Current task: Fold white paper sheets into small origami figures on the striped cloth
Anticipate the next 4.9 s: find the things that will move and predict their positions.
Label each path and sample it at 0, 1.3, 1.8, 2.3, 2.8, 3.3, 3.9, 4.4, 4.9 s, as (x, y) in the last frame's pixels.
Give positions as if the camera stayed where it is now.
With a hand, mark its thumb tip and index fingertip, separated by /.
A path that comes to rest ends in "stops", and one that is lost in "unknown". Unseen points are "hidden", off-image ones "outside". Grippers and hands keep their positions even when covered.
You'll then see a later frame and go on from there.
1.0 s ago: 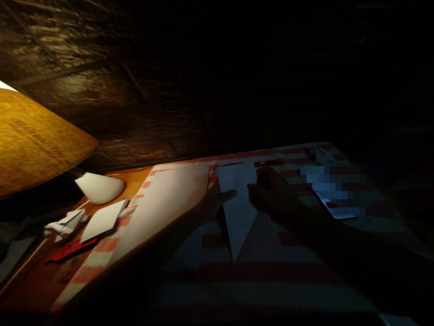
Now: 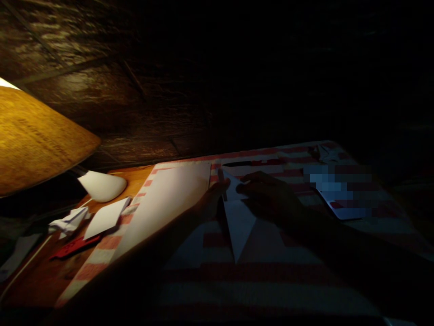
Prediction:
partly folded white paper sheet: (245, 216) (243, 214) (246, 214) (245, 216) (248, 215) (244, 212) (244, 212) (251, 226) (252, 229)
left hand: (231, 179)/(236, 188) (244, 192)/(242, 192) (244, 198)/(242, 196) (243, 192)/(239, 197) (241, 189)/(239, 195) (241, 192)/(236, 195) (240, 192)/(238, 190) (236, 189)/(236, 189) (239, 186)/(237, 191)
right hand: (246, 201)/(238, 192) (248, 188)/(247, 183) (248, 190)/(244, 178) (246, 194)/(243, 185) (248, 186)/(249, 187) (247, 189)/(249, 195) (246, 196)/(251, 195) (247, 206)/(247, 200) (239, 206)/(242, 210)

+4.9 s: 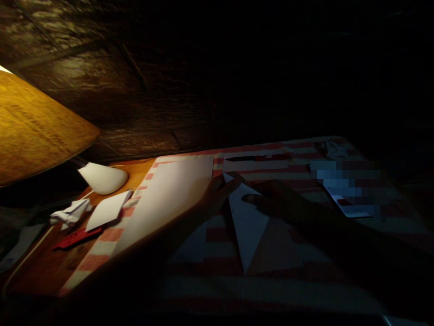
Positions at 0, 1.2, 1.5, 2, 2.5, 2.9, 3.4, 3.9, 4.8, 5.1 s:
partly folded white paper sheet: (256, 225) (260, 227) (256, 229) (257, 227) (256, 230) (258, 231) (262, 234) (266, 237) (259, 238) (260, 239)
left hand: (244, 181)/(241, 186) (239, 178)/(247, 186) (240, 178)/(248, 189) (242, 181)/(240, 192) (245, 181)/(233, 198) (246, 181)/(234, 197) (240, 178)/(233, 196) (237, 177)/(237, 195) (244, 179)/(231, 200) (246, 180)/(231, 201)
right hand: (243, 200)/(245, 205) (243, 205)/(243, 206) (244, 212)/(243, 208) (243, 209)/(243, 206) (243, 213)/(245, 210) (243, 216)/(246, 213) (245, 222)/(247, 218) (249, 224)/(249, 219) (243, 221)/(245, 217) (241, 212)/(251, 214)

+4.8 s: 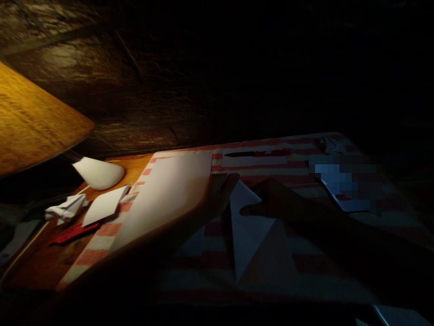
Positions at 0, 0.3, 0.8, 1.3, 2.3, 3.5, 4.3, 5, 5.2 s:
partly folded white paper sheet: (258, 232) (258, 232) (259, 233) (251, 221) (240, 209) (243, 217) (252, 219) (250, 219) (242, 200)
left hand: (244, 173)/(230, 195) (245, 174)/(230, 196) (245, 175)/(231, 194) (235, 163)/(223, 185) (235, 170)/(229, 175) (248, 183)/(243, 181) (226, 167)/(222, 169) (224, 160)/(223, 169) (226, 161)/(233, 175)
right hand: (242, 216)/(243, 212) (240, 206)/(249, 208) (242, 186)/(256, 197) (247, 188)/(259, 196) (250, 185)/(251, 191) (246, 191)/(257, 196) (248, 190)/(259, 193) (248, 190)/(258, 194) (253, 175)/(258, 183)

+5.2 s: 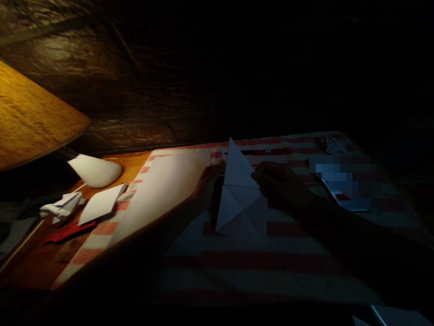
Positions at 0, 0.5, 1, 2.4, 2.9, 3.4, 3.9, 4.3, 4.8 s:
partly folded white paper sheet: (241, 199) (247, 209) (254, 213) (249, 218) (246, 214) (240, 207) (241, 207) (238, 198) (239, 193)
left hand: (225, 159)/(232, 174) (249, 186)/(242, 195) (250, 192)/(241, 202) (242, 181)/(235, 181) (235, 176)/(229, 176) (228, 167)/(221, 169) (240, 175)/(234, 173) (242, 179)/(236, 174) (234, 176)/(225, 153)
right hand: (252, 174)/(258, 182) (253, 173)/(263, 182) (254, 174)/(262, 182) (245, 189)/(255, 193) (247, 188)/(254, 192) (248, 188)/(258, 192) (248, 189)/(256, 192) (249, 183)/(257, 189) (255, 185)/(258, 189)

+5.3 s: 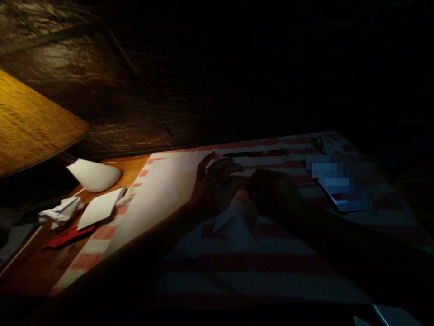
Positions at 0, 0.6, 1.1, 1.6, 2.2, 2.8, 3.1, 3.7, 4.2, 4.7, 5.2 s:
partly folded white paper sheet: (236, 201) (239, 201) (242, 202) (243, 197) (255, 206) (249, 203) (248, 206) (243, 207) (237, 202) (234, 208) (233, 208)
left hand: (239, 185)/(244, 188) (219, 162)/(218, 165) (218, 160)/(213, 164) (204, 147)/(205, 155) (224, 183)/(239, 175) (223, 177)/(242, 167) (224, 173)/(242, 173) (229, 185)/(240, 178) (241, 188)/(240, 177) (242, 192)/(246, 178) (242, 193)/(247, 179)
right hand: (248, 189)/(248, 191) (248, 185)/(255, 190) (248, 185)/(254, 190) (250, 179)/(256, 184) (251, 177)/(260, 185) (246, 184)/(255, 187) (243, 190)/(252, 189) (248, 186)/(254, 182) (252, 174)/(252, 170) (257, 174)/(255, 161) (255, 177)/(252, 166)

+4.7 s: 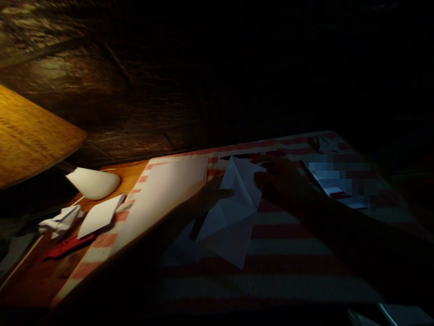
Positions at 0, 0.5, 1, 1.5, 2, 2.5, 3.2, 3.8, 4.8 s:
partly folded white paper sheet: (233, 210) (232, 211) (229, 216) (230, 221) (229, 219) (238, 216) (242, 219) (240, 212) (222, 199)
left hand: (240, 194)/(244, 180) (241, 195)/(245, 181) (244, 194)/(242, 186) (240, 195)/(245, 177) (238, 190)/(242, 177) (239, 192)/(246, 182) (244, 198)/(242, 179) (234, 182)/(237, 175) (228, 185)/(226, 187)
right hand: (255, 176)/(253, 163) (253, 179)/(249, 168) (253, 185)/(250, 175) (255, 182)/(251, 177) (255, 183)/(250, 177) (262, 176)/(255, 174) (257, 166)/(250, 156) (245, 186)/(253, 191) (257, 175)/(257, 171)

